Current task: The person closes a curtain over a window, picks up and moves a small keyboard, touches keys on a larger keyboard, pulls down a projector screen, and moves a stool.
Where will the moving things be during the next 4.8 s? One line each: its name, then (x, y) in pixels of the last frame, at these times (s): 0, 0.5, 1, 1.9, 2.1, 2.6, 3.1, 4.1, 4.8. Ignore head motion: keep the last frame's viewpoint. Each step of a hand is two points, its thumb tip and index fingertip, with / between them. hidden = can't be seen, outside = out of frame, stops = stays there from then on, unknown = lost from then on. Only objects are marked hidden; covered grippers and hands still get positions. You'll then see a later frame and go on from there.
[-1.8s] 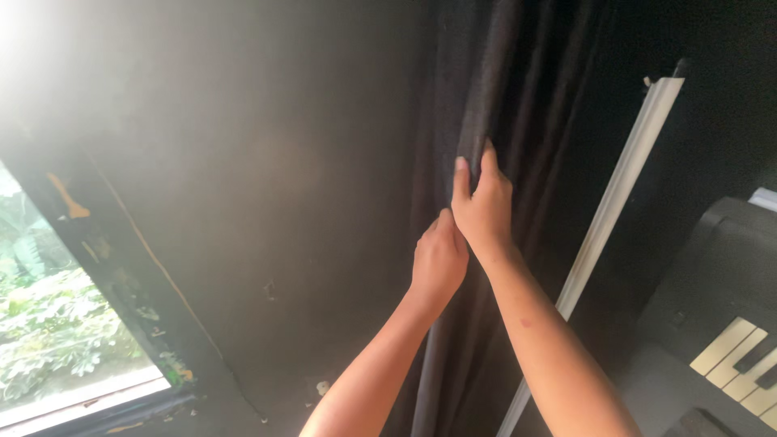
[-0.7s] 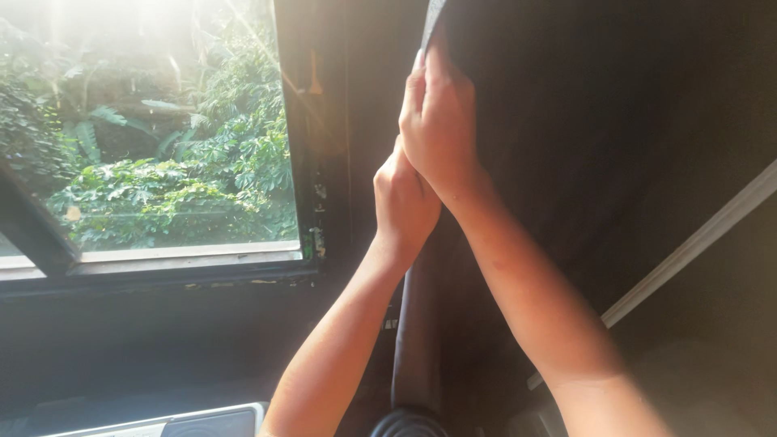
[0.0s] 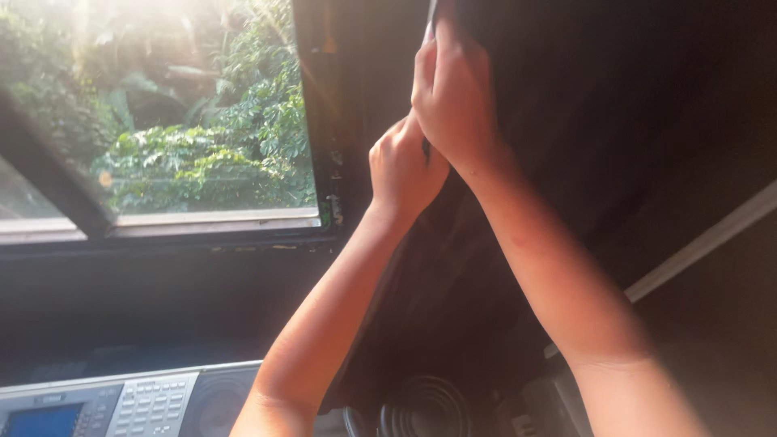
dark curtain: (522, 182) (535, 226) (535, 226) (535, 226) (535, 226) (535, 226) hidden hidden hidden
left hand: (442, 132)/(433, 117) (564, 142)/(551, 82) (612, 211)/(607, 164) (412, 312)/(387, 268) (288, 405)/(261, 355) outside unknown
right hand: (427, 40)/(428, 30) (586, 102)/(631, 71) (680, 209)/(711, 176) (532, 285)/(532, 238) (444, 335)/(444, 281) outside outside outside outside

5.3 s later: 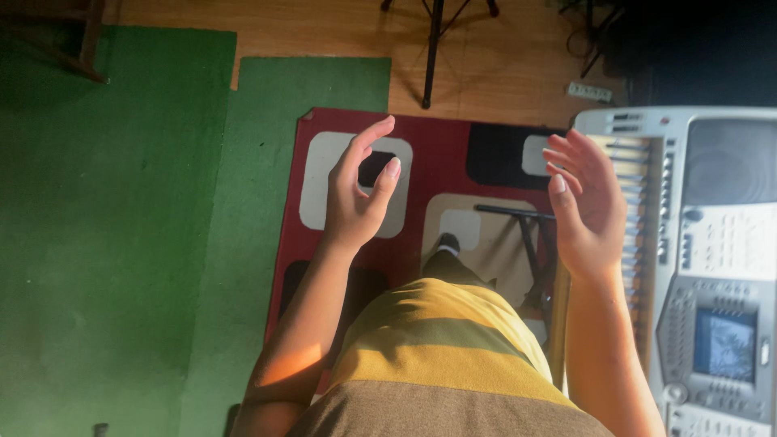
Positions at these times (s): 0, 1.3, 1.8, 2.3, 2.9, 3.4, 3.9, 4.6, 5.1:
left hand: (396, 164)/(389, 123) outside outside outside outside outside outside outside outside
right hand: (554, 179)/(573, 135) outside outside outside outside outside unknown

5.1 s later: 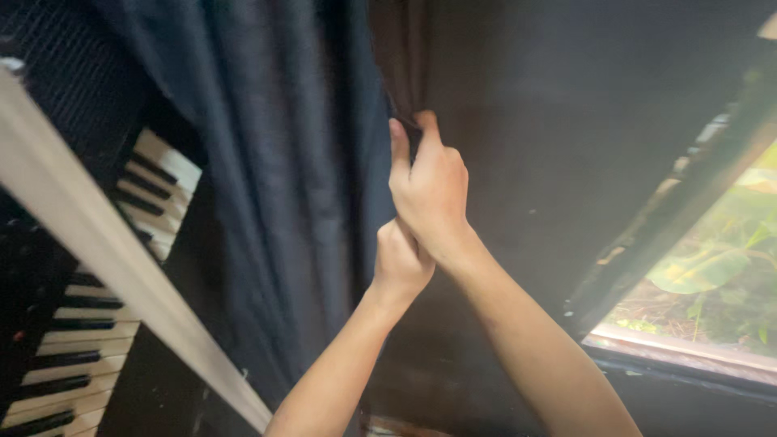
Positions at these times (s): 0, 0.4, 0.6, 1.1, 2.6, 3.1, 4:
dark curtain: (297, 182) (364, 186) (434, 201) (633, 221) (494, 327) stops
left hand: (437, 216)/(434, 212) (576, 253)/(571, 243) (668, 270)/(659, 255) outside (690, 361)/(670, 320) outside outside
right hand: (394, 125)/(412, 120) (560, 144)/(557, 176) (686, 147)/(664, 190) outside (737, 310)/(775, 291) outside unknown

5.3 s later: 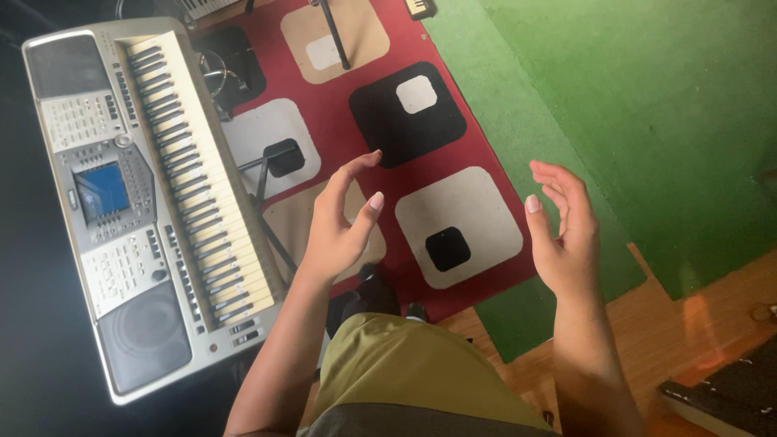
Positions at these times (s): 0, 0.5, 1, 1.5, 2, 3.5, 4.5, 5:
small black Korg microKEY keyboard: (418, 7) (418, 7) (418, 7) (418, 7) (418, 7) (418, 7) (418, 7) (399, 3)
left hand: (380, 198)/(374, 160) (355, 100)/(353, 67) (337, 28)/outside outside outside outside outside (407, 28)/(395, 34)
right hand: (530, 199)/(540, 166) (484, 114)/(492, 87) (457, 49)/(467, 24) outside outside outside outside (418, 27)/(430, 28)

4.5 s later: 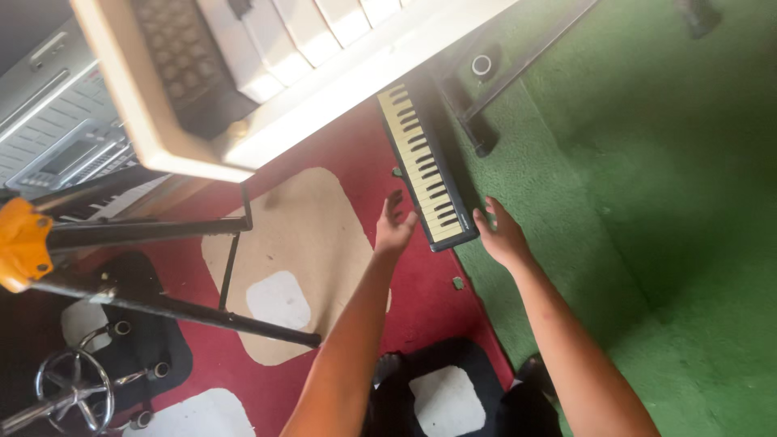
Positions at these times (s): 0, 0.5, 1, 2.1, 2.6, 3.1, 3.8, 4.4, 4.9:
small black Korg microKEY keyboard: (420, 152) (414, 149) (415, 168) (560, 307) outside hidden hidden hidden hidden
left hand: (419, 211)/(399, 190) (429, 208)/(409, 206) (408, 221)/(408, 219) (508, 428)/(515, 399) outside unknown
right hand: (477, 213)/(490, 199) (450, 223)/(474, 208) (466, 224)/(471, 225) outside unknown

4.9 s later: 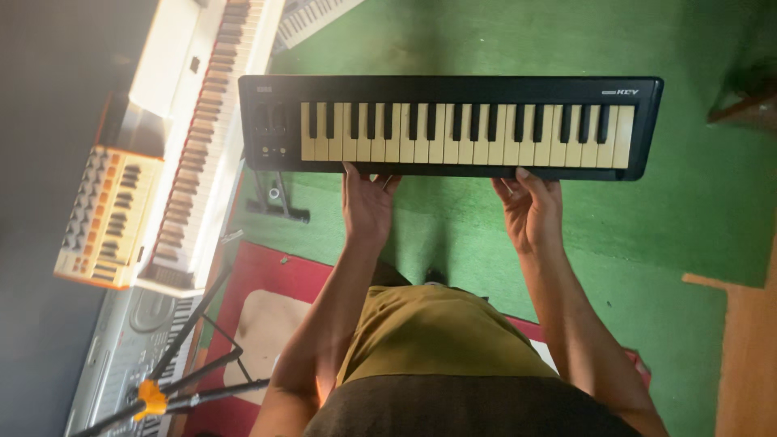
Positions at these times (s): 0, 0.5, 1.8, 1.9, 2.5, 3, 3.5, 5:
small black Korg microKEY keyboard: (449, 126) (475, 81) outside outside outside outside outside outside
left hand: (346, 163)/(367, 151) (383, 115)/(386, 98) outside outside outside outside outside outside
right hand: (519, 170)/(525, 162) (543, 130)/(550, 113) outside outside outside outside outside outside

